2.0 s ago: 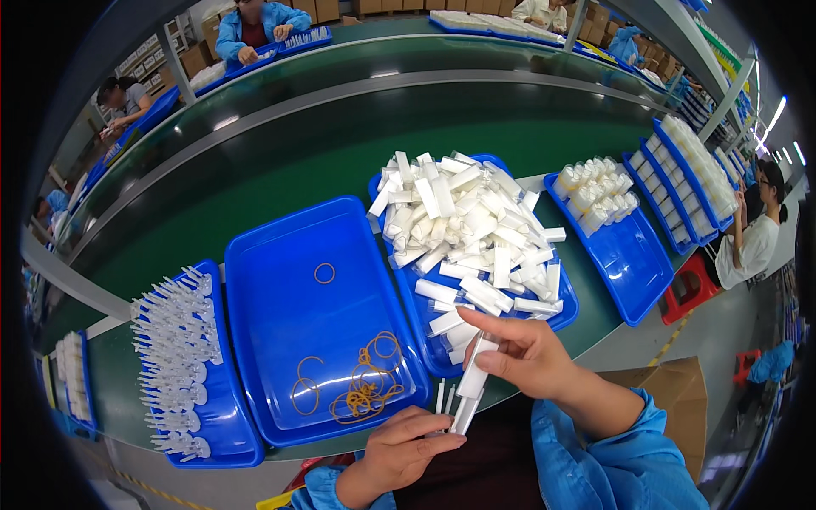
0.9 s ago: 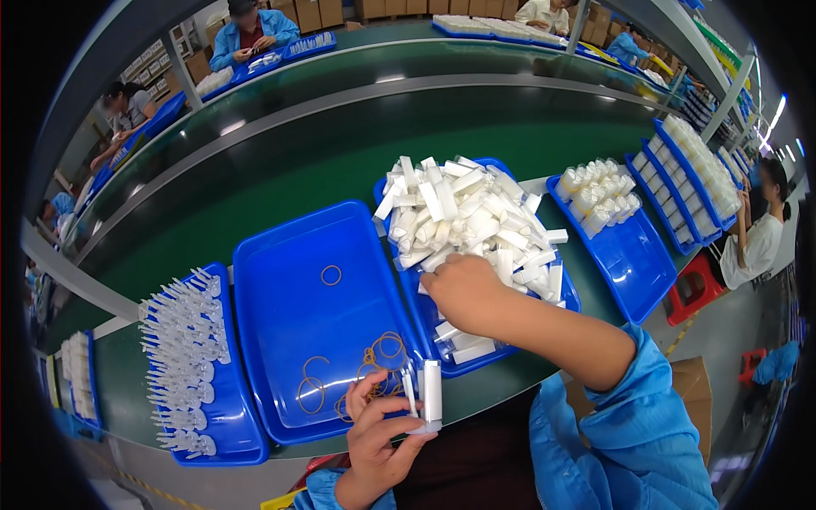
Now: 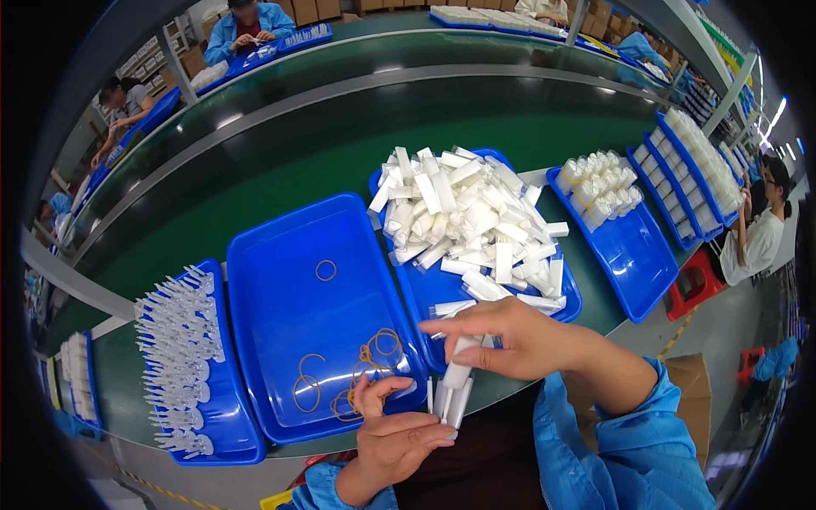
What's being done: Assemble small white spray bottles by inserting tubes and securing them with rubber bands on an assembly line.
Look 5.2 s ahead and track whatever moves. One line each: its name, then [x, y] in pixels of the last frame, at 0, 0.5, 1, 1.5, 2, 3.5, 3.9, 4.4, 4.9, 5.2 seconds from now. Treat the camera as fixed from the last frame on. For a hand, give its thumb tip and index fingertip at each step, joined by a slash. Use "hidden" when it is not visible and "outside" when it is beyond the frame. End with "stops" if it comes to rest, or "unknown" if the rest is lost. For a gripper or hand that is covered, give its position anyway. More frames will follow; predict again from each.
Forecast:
white pronged tube holder: [447, 414] [454, 424] [441, 424] [418, 403] [435, 411] [438, 437] [392, 483] [310, 454] [332, 456] [398, 447]
white wedge-shaped tube: [462, 361] [475, 383] [451, 403] [432, 385] [453, 395] hidden hidden hidden hidden hidden
white wedge-shaped tube: [482, 288] [482, 288] [482, 288] [472, 291] [443, 348] [437, 431] hidden hidden hidden hidden
yellow rubber band: hidden hidden hidden hidden hidden hidden hidden [346, 371] [387, 400] [420, 389]
left hand: [452, 446]/[453, 435] [456, 454]/[457, 446] [442, 442]/[426, 429] [433, 428]/[418, 418] [446, 440]/[444, 432] [453, 456]/[374, 443] outside/[409, 429] [363, 453]/[337, 436] [376, 484]/[366, 455] [435, 451]/[361, 377]
right hand: [460, 360]/[425, 328] [475, 384]/[440, 346] [457, 406]/[425, 356] [472, 295]/[465, 274] [439, 338]/[414, 306] [445, 427]/[409, 401] outside/[380, 508] [355, 375]/[352, 369] [395, 395]/[381, 382] [485, 326]/[472, 364]

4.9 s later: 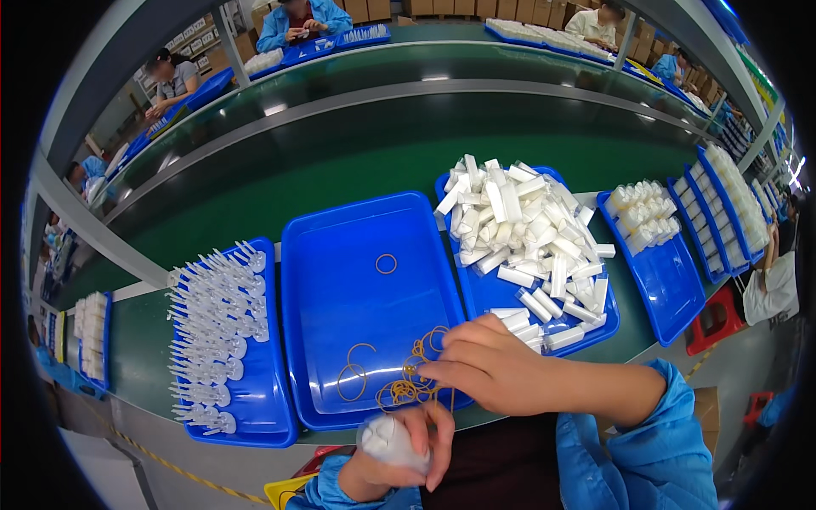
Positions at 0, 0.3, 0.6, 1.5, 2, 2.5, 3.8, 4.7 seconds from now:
white pronged tube holder: [389, 442] [452, 438] [458, 414] [494, 420] [698, 245] [667, 228] [682, 229] [682, 229]
white pronged tube holder: hidden hidden hidden hidden hidden hidden [372, 376] [491, 407]
white wedge-shaped tube: hidden hidden hidden hidden hidden hidden [549, 274] [528, 352]
yellow rubber band: [444, 393] [480, 382] [434, 459] hidden hidden hidden hidden hidden
left hand: [422, 475]/[417, 445] [476, 447]/[420, 368] [466, 423]/[389, 350] [484, 431]/[471, 396] [269, 389]/[248, 352] [244, 362]/[234, 342] [363, 397]/[344, 381] [490, 428]/[487, 419]
right hand: [451, 388]/[440, 374] [552, 325]/[536, 360] outside/[460, 493] [476, 439]/[471, 407] [707, 246]/[715, 239] [672, 215]/[682, 217] [548, 289]/[550, 258] [526, 347]/[521, 338]

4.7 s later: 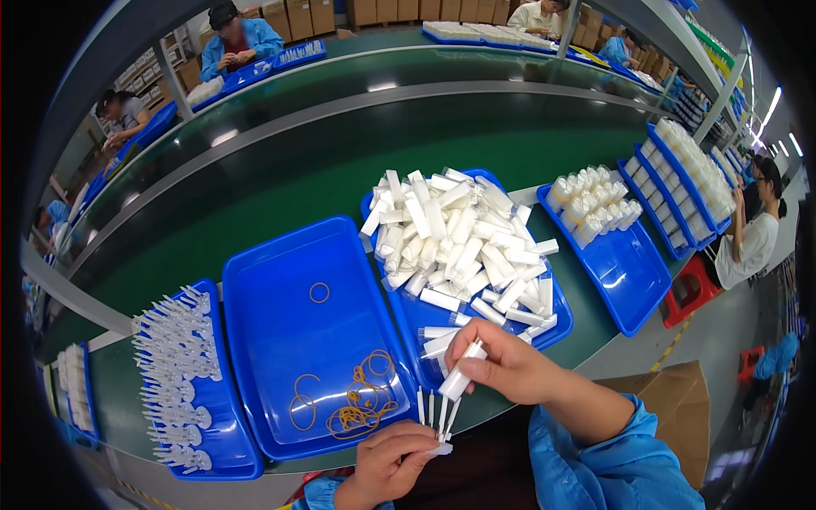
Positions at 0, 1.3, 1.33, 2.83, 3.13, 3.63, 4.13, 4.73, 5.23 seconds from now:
white pronged tube holder: [436, 427] [432, 441] [429, 440] [454, 446] [448, 451] [415, 426] [430, 423] [446, 428] [443, 431]
white wedge-shaped tube: [463, 371] [445, 425] [442, 423] hidden hidden hidden hidden hidden hidden
white wedge-shaped tube: [441, 344] [455, 360] [455, 358] [486, 420] [466, 431] [423, 406] [444, 410] [463, 416] hidden
white wedge-shaped tube: hidden hidden hidden [445, 334] [445, 334] [435, 332] [446, 319] [459, 366] [466, 387]
left hand: [439, 448]/[434, 440] [434, 459]/[428, 450] [433, 458]/[426, 449] [452, 466]/[461, 463] [442, 460]/[436, 451] [430, 448]/[419, 440] [442, 453]/[445, 449] [453, 458]/[456, 452] [449, 459]/[454, 454]
right hand: [459, 367]/[454, 358] [459, 377]/[441, 350] [461, 368]/[444, 344] [485, 409]/[477, 400] [463, 434]/[456, 423] [442, 343]/[436, 317] [446, 327]/[440, 298] [439, 369]/[431, 344] [464, 381]/[462, 373]

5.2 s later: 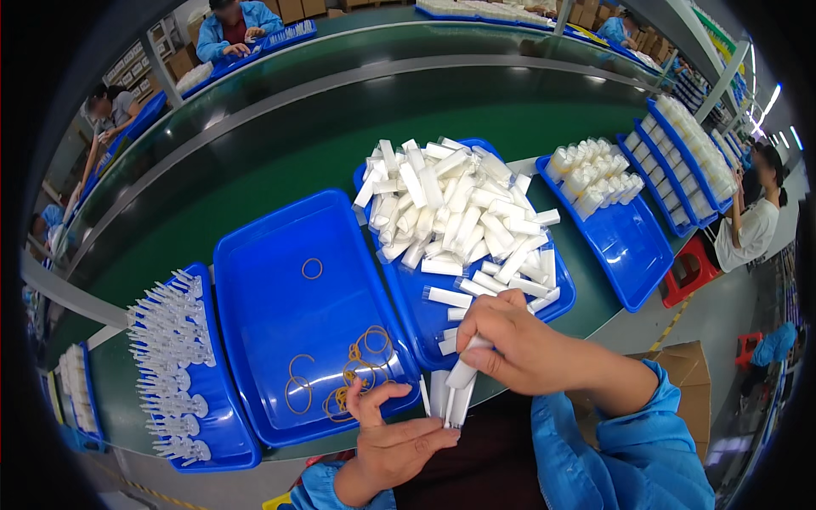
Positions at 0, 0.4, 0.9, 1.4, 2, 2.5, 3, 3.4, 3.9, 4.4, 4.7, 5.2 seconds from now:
white pronged tube holder: [444, 411] [456, 424] [447, 428] [427, 407] [433, 406] [433, 413] [436, 422] [437, 438] [381, 460] [329, 432] [325, 422] [382, 413]
white wedge-shaped tube: [468, 363] [473, 393] [462, 415] [438, 394] [450, 394] [450, 398] hidden hidden hidden hidden hidden hidden
white wedge-shaped tube: [449, 297] [449, 297] [449, 297] [444, 295] [444, 325] [441, 357] [452, 387] [439, 435] hidden hidden hidden hidden
yellow rubber band: hidden hidden hidden hidden hidden hidden hidden hidden [356, 369] [341, 338] [346, 366] [371, 465]
left hand: [451, 441]/[457, 436] [459, 450]/[455, 446] [453, 448]/[432, 438] [434, 438]/[421, 430] [445, 438]/[441, 428] [444, 442]/[441, 435] [447, 450]/[444, 445] [450, 477]/[380, 431] [423, 487]/[416, 462] [371, 431]/[350, 420] [367, 442]/[346, 421] [404, 415]/[313, 349]
right hand: [465, 357]/[463, 348] [468, 385]/[468, 378] [458, 412]/[454, 402] [451, 308]/[439, 278] [423, 333]/[420, 298] [444, 342]/[414, 310] [453, 375]/[424, 350] [445, 436]/[411, 415] [380, 382]/[361, 371] [362, 342]/[364, 334] [364, 379]/[367, 368] outside/[400, 506]

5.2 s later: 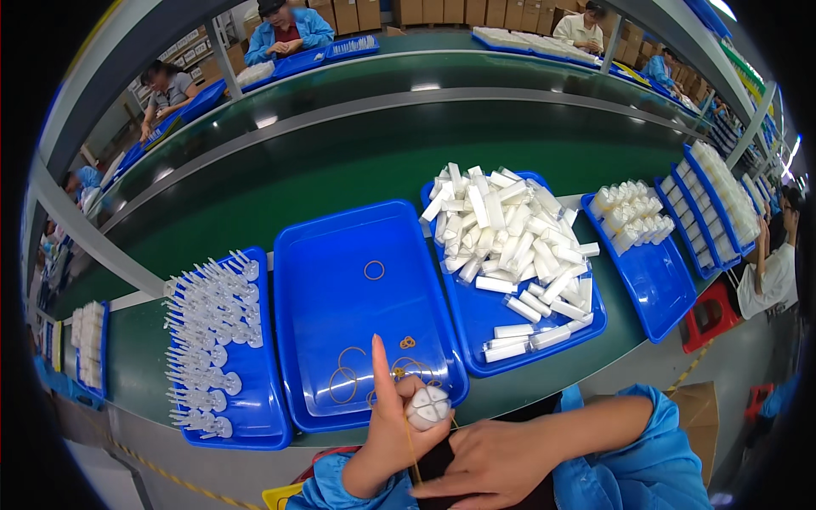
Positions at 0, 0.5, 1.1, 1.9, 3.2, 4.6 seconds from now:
white pronged tube holder: [428, 407] [474, 414] [662, 251] [661, 258] [633, 253] [636, 252]
left hand: [446, 412]/[375, 340] [458, 417]/[441, 382] [277, 389]/[265, 364] [227, 388]/[215, 376] [231, 397]/[222, 392] [484, 429]/[488, 425]
right hand: [464, 508]/[434, 494] [460, 437]/[441, 394] [649, 258]/[665, 243] [676, 247]/[664, 246] [629, 249]/[642, 241] [501, 324]/[497, 321]

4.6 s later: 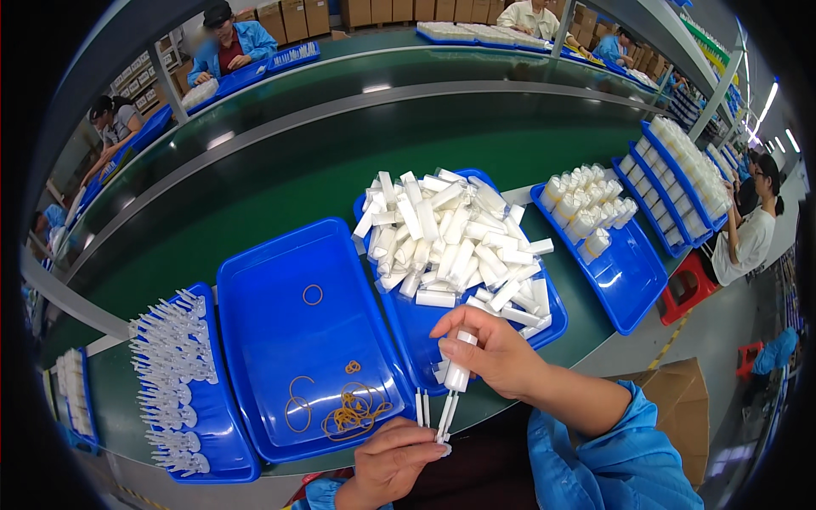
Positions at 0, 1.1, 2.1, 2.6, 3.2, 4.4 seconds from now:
white pronged tube holder: [436, 421] [440, 449] [435, 436] [439, 436] [444, 444] [441, 469]
white wedge-shaped tube: [460, 361] [460, 443] [446, 426] [453, 428] [457, 449] hidden
white wedge-shaped tube: hidden [459, 349] [450, 336] [451, 379] [470, 405] [461, 453]
left hand: [440, 451]/[441, 449] [442, 464]/[434, 454] [442, 467]/[441, 458] [444, 466]/[446, 457] [447, 475]/[450, 466] [446, 501]/[427, 475]
right hand: [439, 345]/[438, 341] [456, 441]/[450, 429] [458, 345]/[438, 325] [454, 362]/[426, 339] [468, 397]/[442, 371] [467, 452]/[441, 421]

